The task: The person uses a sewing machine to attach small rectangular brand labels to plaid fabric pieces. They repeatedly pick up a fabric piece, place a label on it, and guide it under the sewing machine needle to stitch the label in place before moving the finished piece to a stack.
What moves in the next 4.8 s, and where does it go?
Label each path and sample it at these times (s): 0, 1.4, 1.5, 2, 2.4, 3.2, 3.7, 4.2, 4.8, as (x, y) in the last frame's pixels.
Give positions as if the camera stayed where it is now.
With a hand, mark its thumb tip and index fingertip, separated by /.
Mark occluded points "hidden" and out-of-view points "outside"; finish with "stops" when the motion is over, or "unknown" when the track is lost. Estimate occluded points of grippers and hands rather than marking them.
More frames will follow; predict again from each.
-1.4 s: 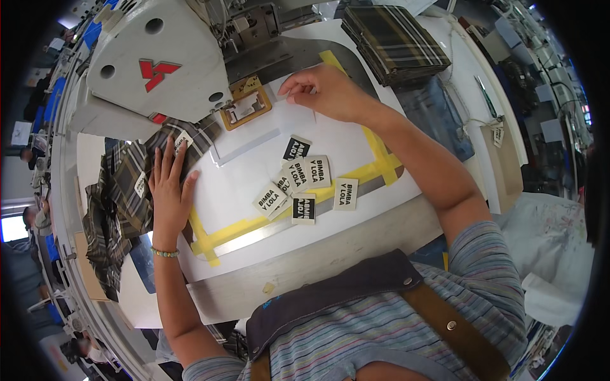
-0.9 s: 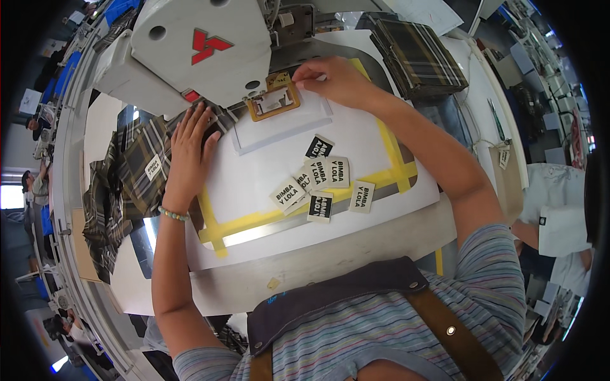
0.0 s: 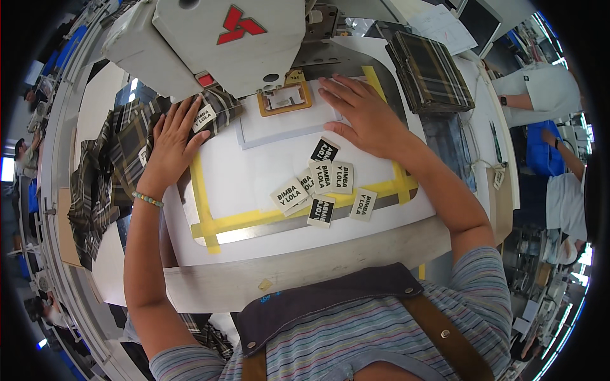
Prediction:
plaid fabric piece with label: (205, 114) (202, 127) stops
left hand: (202, 132)/(197, 98) (287, 172)/(286, 140) (290, 170)/(288, 137) (293, 167)/(288, 120) (303, 168)/(294, 116) (290, 177)/(273, 123) (266, 172)/(256, 133) (336, 171)/(342, 155) (333, 167)/(338, 159)
right hand: (324, 128)/(321, 100) (315, 146)/(305, 111) (314, 147)/(304, 111) (304, 146)/(301, 111) (304, 146)/(300, 113) (303, 147)/(294, 117) (428, 110)/(425, 83) (432, 95)/(431, 92) (440, 92)/(445, 91)

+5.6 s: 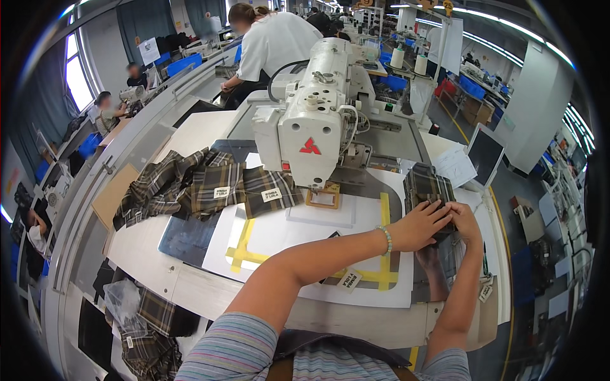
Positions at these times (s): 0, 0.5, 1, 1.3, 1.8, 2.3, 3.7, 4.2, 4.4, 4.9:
plaid fabric piece: (432, 190) (492, 183) (493, 200) (400, 197) (368, 204) (348, 200) (330, 202) (325, 203) stops
left hand: (432, 243)/(450, 217) (433, 243)/(444, 219) (404, 268)/(426, 240) (301, 236)/(307, 218) (257, 196)/(266, 179) (292, 227)/(308, 216) (283, 227)/(293, 212) (282, 221)/(288, 206) (283, 230)/(294, 210) (280, 231)/(293, 211)
right hand: (446, 210)/(443, 213) (513, 199)/(510, 195) (500, 186)/(502, 182) (397, 211)/(396, 205) (353, 228)/(351, 224) (335, 227)/(332, 224) (354, 232)/(353, 216) (356, 237)/(353, 220) (358, 236)/(353, 219) (354, 240)/(350, 224)

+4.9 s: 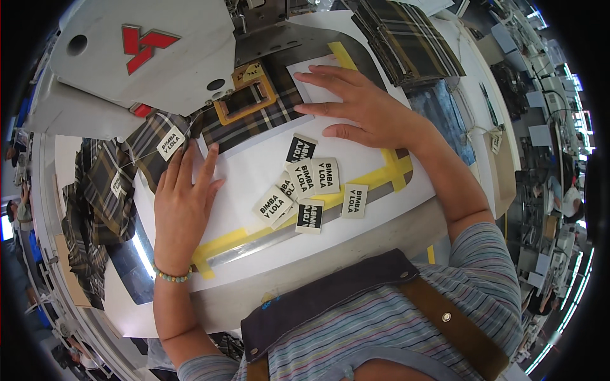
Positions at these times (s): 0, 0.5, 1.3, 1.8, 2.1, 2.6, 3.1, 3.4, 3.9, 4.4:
white brand label: (302, 177) (302, 177) (297, 169) (256, 153) (261, 150) (323, 98) (270, 123) (271, 150) (269, 131) (245, 101)
black brand label: (301, 149) (301, 149) (301, 131) (226, 148) (229, 151) (295, 202) stops
left hand: (214, 181)/(210, 145) (210, 182)/(211, 151) (219, 180)/(217, 151) (245, 150)/(260, 148) (246, 147)/(261, 146) (313, 231)/(298, 143) (296, 192)/(259, 116) (253, 151)/(251, 139) (241, 145)/(239, 140) (243, 152)/(241, 126)
right hand: (322, 134)/(302, 112) (324, 134)/(307, 113) (304, 123)/(309, 116) (290, 153)/(283, 147) (277, 148)/(277, 131) (338, 98)/(329, 104) (288, 123)/(282, 124) (279, 140)/(281, 140) (279, 117)/(282, 115) (251, 89)/(258, 85)

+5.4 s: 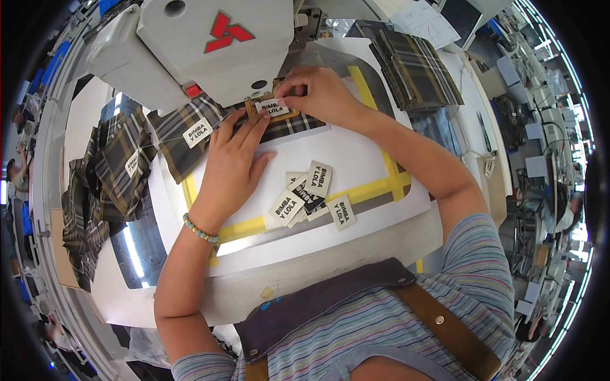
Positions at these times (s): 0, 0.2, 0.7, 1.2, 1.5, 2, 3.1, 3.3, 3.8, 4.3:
left hand: (267, 154)/(268, 115) (267, 155)/(269, 115) (268, 153)/(268, 119) (255, 142)/(250, 122) (251, 143)/(244, 116) (246, 147)/(239, 116) (243, 146)/(240, 117) (243, 141)/(239, 113) (230, 152)/(229, 124) (250, 164)/(258, 146)
right hand: (283, 103)/(280, 97) (297, 107)/(287, 104) (291, 117)/(277, 110) (285, 120)/(267, 113) (291, 113)/(270, 109) (286, 118)/(266, 117) (287, 118)/(269, 116) (285, 115)/(268, 112) (300, 97)/(284, 91) (324, 88)/(314, 82)

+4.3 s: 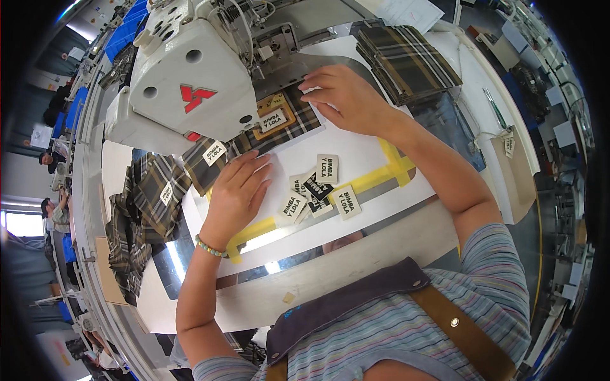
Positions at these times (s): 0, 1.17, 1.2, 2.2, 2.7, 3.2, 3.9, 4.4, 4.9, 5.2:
white brand label: (272, 121) (264, 135) stops
left hand: (264, 183)/(268, 167) (262, 163)/(264, 139) (262, 163)/(264, 139) (255, 157)/(256, 143) (264, 162)/(264, 138) (260, 162)/(262, 140) (260, 162)/(264, 142) (258, 162)/(265, 140) (257, 163)/(264, 141) (253, 153)/(260, 132)
right hand: (317, 102)/(307, 99) (312, 118)/(299, 114) (309, 125)/(295, 121) (287, 136)/(275, 135) (287, 139)/(274, 140) (291, 141)/(281, 139) (291, 144)/(276, 137) (307, 121)/(295, 116) (306, 116)/(300, 114) (311, 115)/(306, 114)

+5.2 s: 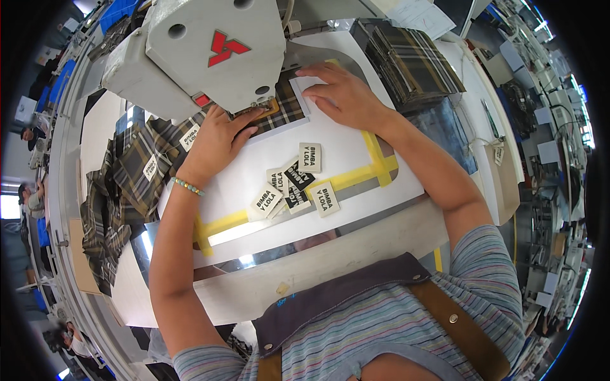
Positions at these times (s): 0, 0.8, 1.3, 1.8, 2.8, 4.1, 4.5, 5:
plaid fabric piece: (264, 110) (256, 109) (273, 110) (265, 117) (191, 145) stops
plaid fabric piece with label: (186, 140) (186, 140) (186, 140) (186, 140) (146, 161) (145, 181) stops
white brand label: (260, 112) (253, 107) (271, 107) (265, 107) (192, 152) stops
left hand: (249, 130)/(259, 110) (223, 143)/(219, 118) (243, 127)/(234, 123) (248, 128)/(240, 132) (171, 178)/(158, 158) (293, 145)/(296, 139) (295, 144)/(295, 138) (274, 135)/(278, 126)
right hand: (314, 97)/(308, 96) (302, 125)/(297, 109) (310, 125)/(312, 109) (300, 134)/(306, 117) (336, 133)/(340, 127) (306, 195)/(304, 187) (419, 78)/(416, 59) (415, 75)/(414, 66)

